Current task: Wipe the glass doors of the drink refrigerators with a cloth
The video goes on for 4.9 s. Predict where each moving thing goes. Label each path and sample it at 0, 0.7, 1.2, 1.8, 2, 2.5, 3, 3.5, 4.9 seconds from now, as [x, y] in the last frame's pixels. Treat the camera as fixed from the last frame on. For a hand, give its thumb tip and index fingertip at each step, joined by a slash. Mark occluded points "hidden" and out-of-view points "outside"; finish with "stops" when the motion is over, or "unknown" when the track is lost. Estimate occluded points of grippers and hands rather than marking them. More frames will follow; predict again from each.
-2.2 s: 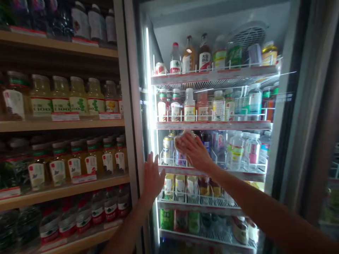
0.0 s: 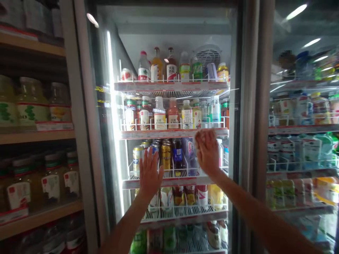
small white cloth: [204, 138] [155, 152] [129, 147] [111, 164] [128, 138] [162, 157] [200, 142] [205, 150] [181, 148]
left hand: [160, 166]/[157, 152] [129, 176]/[127, 161] [111, 184]/[109, 170] [106, 182]/[102, 167] [113, 180]/[109, 165] [139, 169]/[132, 157] [159, 167]/[153, 154] [207, 159]/[209, 146] [181, 158]/[185, 147]
right hand: [199, 155]/[195, 142] [155, 165]/[146, 153] [130, 165]/[118, 154] [118, 166]/[103, 160] [130, 159]/[119, 147] [164, 164]/[157, 152] [196, 155]/[193, 143] [221, 167]/[223, 153] [197, 150]/[197, 138]

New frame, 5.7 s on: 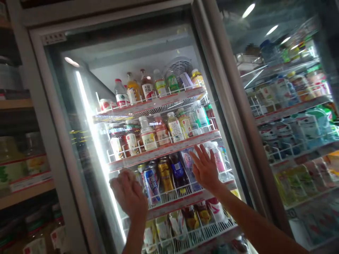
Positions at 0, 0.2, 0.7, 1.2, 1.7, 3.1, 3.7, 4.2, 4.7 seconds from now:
small white cloth: [123, 182] [177, 170] [138, 172] [101, 182] [127, 167] [145, 148] [154, 141] [121, 136] [82, 139]
left hand: [141, 182]/[131, 173] [180, 178]/[181, 167] [150, 176]/[145, 165] [116, 181]/[105, 172] [137, 173]/[130, 163] [151, 156]/[149, 145] [156, 149]/[156, 137] [131, 139]/[125, 128] [101, 136]/[92, 124]
right hand: [194, 164]/[189, 151] [194, 163]/[190, 152] [195, 163]/[189, 152] [195, 163]/[189, 152] [195, 164]/[190, 153] [183, 162]/[178, 150] [176, 145]/[172, 131] stops

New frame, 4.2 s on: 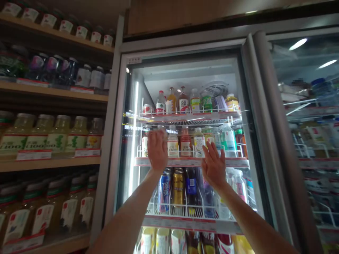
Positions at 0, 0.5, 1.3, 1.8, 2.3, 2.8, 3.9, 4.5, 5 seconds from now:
small white cloth: [158, 137] [132, 131] [213, 143] [213, 159] [187, 178] [196, 196] [148, 203] [150, 196] [166, 191]
left hand: [165, 142]/[163, 132] [144, 133]/[141, 122] [216, 152]/[219, 141] [217, 167]/[216, 155] [200, 185]/[195, 172] [205, 207]/[206, 194] [156, 212]/[151, 199] [158, 203]/[153, 190] [170, 201]/[170, 188]
right hand: [202, 159]/[202, 145] [202, 159]/[202, 145] [241, 167]/[246, 152] [261, 189]/[266, 171] [268, 208]/[271, 188] [271, 225]/[272, 204] [221, 225]/[218, 207] [219, 212]/[214, 195] [221, 211]/[218, 195]

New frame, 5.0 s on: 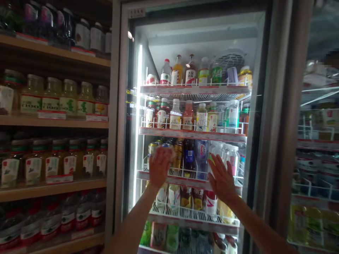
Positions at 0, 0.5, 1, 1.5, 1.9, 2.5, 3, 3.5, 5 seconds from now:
small white cloth: [166, 154] [179, 147] [206, 153] [204, 138] [156, 129] [149, 127] [162, 113] [188, 120] [157, 78]
left hand: [168, 162]/[169, 152] [179, 155]/[181, 145] [204, 161]/[211, 152] [205, 146]/[209, 136] [168, 133]/[162, 123] [163, 129]/[156, 119] [167, 121]/[166, 110] [186, 128]/[192, 119] [171, 84]/[167, 74]
right hand: [211, 172]/[210, 159] [211, 162]/[212, 149] [225, 160]/[228, 147] [241, 160]/[249, 145] [240, 156]/[248, 141] [229, 150]/[235, 135] [222, 141]/[227, 126] [210, 136]/[213, 120] [251, 129]/[263, 112]

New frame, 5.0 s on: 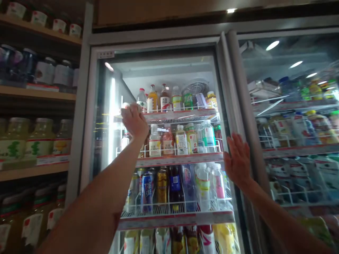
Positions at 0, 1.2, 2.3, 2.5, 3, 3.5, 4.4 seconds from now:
small white cloth: [129, 111] [204, 193] [145, 170] [162, 204] [133, 187] [109, 187] [109, 151]
left hand: [145, 115]/[140, 105] [200, 204]/[212, 197] [148, 185]/[155, 175] [156, 213]/[166, 206] [132, 201]/[140, 191] [112, 202]/[118, 189] [114, 162]/[119, 151]
right hand: [225, 153]/[229, 137] [228, 181]/[226, 167] [192, 187]/[187, 175] [182, 186]/[175, 173] [172, 186]/[165, 173] [159, 181]/[150, 169] [166, 172]/[157, 161]

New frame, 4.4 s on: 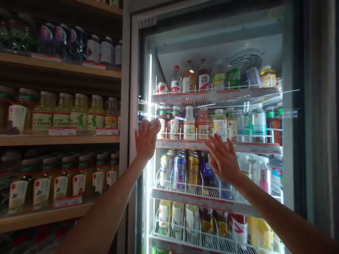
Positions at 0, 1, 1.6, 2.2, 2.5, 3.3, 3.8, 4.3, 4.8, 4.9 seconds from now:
small white cloth: [151, 127] [168, 114] [161, 107] [152, 94] [214, 96] [268, 102] [285, 201] [248, 184] [201, 170] [185, 152]
left hand: [156, 138]/[160, 129] [171, 123]/[173, 113] [168, 115]/[167, 105] [164, 99]/[162, 89] [212, 106]/[217, 95] [266, 113]/[282, 103] [276, 204]/[299, 203] [239, 193]/[256, 190] [195, 181]/[207, 177] [186, 168]/[196, 160]
right hand: [210, 155]/[204, 142] [229, 140]/[228, 124] [243, 138]/[244, 122] [256, 133]/[257, 118] [262, 129]/[265, 112] [332, 128]/outside [315, 158]/[319, 136] [285, 172]/[286, 154] [247, 173]/[244, 156] [242, 170]/[240, 154]

